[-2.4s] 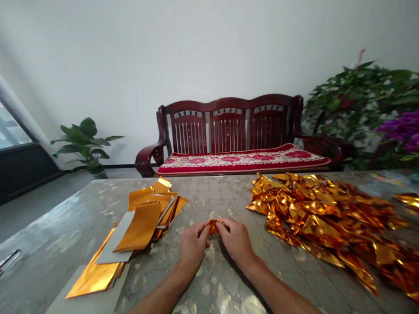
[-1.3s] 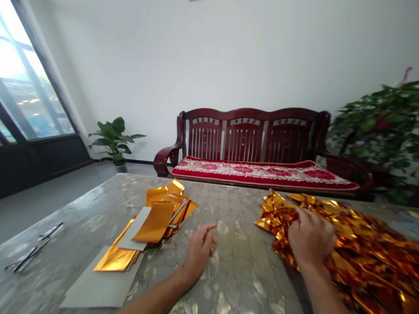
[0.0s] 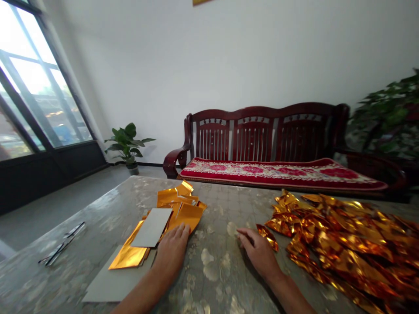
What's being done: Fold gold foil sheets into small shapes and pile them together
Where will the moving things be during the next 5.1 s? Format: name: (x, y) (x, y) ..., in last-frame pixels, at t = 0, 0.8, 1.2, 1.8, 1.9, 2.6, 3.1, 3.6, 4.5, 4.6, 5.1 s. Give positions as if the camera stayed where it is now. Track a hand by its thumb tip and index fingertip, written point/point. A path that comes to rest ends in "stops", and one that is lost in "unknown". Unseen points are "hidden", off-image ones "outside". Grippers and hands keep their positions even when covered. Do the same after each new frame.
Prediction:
gold foil sheet with grey back: (186, 219) (230, 229) stops
left hand: (180, 240)/(189, 227) (211, 242)/(213, 218) (219, 246)/(223, 244) (218, 245)/(219, 250) (219, 243)/(218, 251) (221, 243)/(217, 248) (220, 242)/(215, 248) (219, 242)/(215, 245) (226, 252)/(229, 251) (226, 254)/(228, 253) (221, 257)/(224, 257)
right hand: (243, 235)/(236, 232) (249, 245)/(236, 236) (246, 247)/(236, 243) (239, 241)/(240, 249) (240, 241)/(241, 249) (243, 241)/(245, 247) (243, 241)/(244, 246) (241, 240)/(244, 246) (240, 242)/(239, 245) (236, 243)/(239, 244) (242, 244)/(242, 244)

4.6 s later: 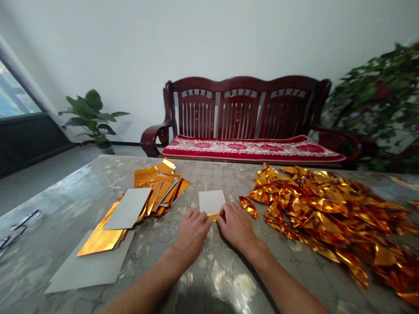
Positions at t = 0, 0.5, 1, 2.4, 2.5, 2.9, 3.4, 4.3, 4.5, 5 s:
gold foil sheet with grey back: (212, 205) (212, 205) (212, 204) (205, 202) (204, 201) (209, 197) (210, 203) (209, 206) stops
left hand: (210, 225)/(212, 224) (205, 229)/(208, 228) (203, 229)/(208, 227) (206, 214)/(205, 206) (209, 217)/(208, 207) (209, 216)/(208, 205) (205, 216)/(209, 212) (200, 212)/(202, 211) (199, 211)/(199, 209) (199, 214)/(200, 213)
right hand: (220, 215)/(222, 216) (225, 215)/(226, 215) (229, 212)/(229, 211) (218, 210)/(218, 218) (216, 213)/(215, 217) (222, 208)/(220, 212) stops

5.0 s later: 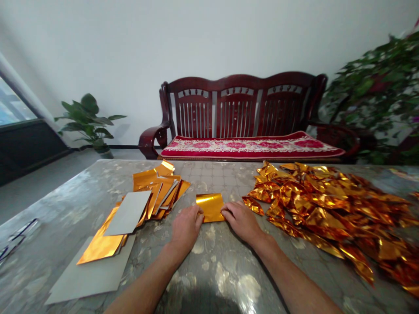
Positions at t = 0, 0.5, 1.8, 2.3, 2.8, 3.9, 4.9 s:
gold foil sheet with grey back: (210, 208) (210, 207) (210, 206) (210, 206) (211, 208) (210, 214) (210, 229)
left hand: (201, 215)/(201, 215) (199, 213)/(199, 212) (207, 229)/(214, 218) (212, 233)/(214, 219) (200, 230)/(204, 228) (212, 230)/(218, 229) (202, 211)/(201, 214)
right hand: (223, 211)/(222, 214) (222, 210)/(222, 213) (223, 213)/(223, 214) (216, 216)/(220, 211) (230, 213)/(228, 210) (222, 218)/(222, 200) (220, 217)/(215, 205)

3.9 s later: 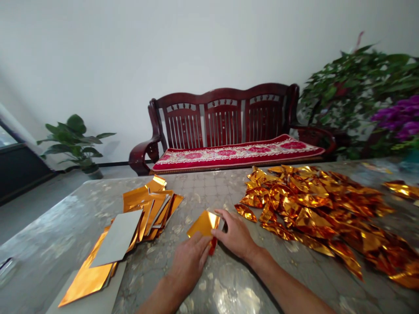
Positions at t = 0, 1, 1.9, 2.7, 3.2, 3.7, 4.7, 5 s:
gold foil sheet with grey back: (204, 227) (204, 243) (209, 238) (203, 223) (206, 219) stops
left hand: (207, 245)/(213, 243) (195, 225)/(195, 228) (198, 226)/(196, 224) (180, 234)/(193, 228) (194, 234)/(195, 239) (195, 233)/(192, 240) (194, 232)/(194, 238) (195, 233)/(193, 235)
right hand: (217, 229)/(215, 211) (214, 229)/(208, 217) (219, 224)/(214, 216) (215, 232)/(213, 236) (216, 227)/(216, 231) (221, 227)/(223, 228) stops

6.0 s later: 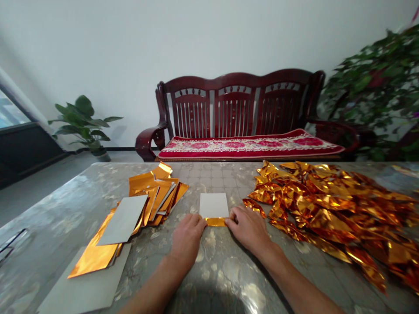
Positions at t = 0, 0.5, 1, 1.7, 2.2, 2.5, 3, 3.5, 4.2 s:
gold foil sheet with grey back: (214, 209) (213, 208) (214, 209) (215, 208) (217, 206) (220, 203) (210, 205) (199, 206) (211, 210)
left hand: (203, 228)/(206, 228) (214, 247)/(213, 227) (205, 241)/(206, 224) (202, 227)/(204, 224) (201, 220)/(200, 210) (197, 219)/(197, 215) (205, 219)/(207, 220) (196, 216)/(199, 211) (202, 219)/(204, 220)
right hand: (229, 219)/(233, 221) (219, 227)/(212, 226) (221, 226)/(215, 228) (225, 221)/(227, 225) (227, 216)/(228, 222) (225, 218)/(225, 223) (220, 219)/(219, 225) (216, 228)/(220, 208) (221, 218)/(221, 218)

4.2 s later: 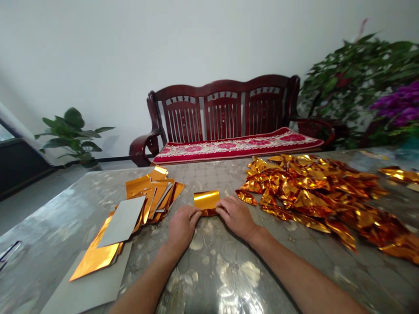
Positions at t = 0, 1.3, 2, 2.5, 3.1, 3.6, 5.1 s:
left hand: (199, 212)/(202, 214) (198, 214)/(197, 219) (198, 216)/(196, 219) (202, 218)/(208, 210) (202, 232)/(209, 220) (198, 236)/(201, 235) (198, 211)/(198, 213)
right hand: (217, 209)/(217, 209) (216, 210)/(216, 211) (216, 211)/(216, 211) (218, 211)/(217, 206) (218, 211)/(219, 197) (225, 203)/(225, 206) (216, 210)/(212, 208)

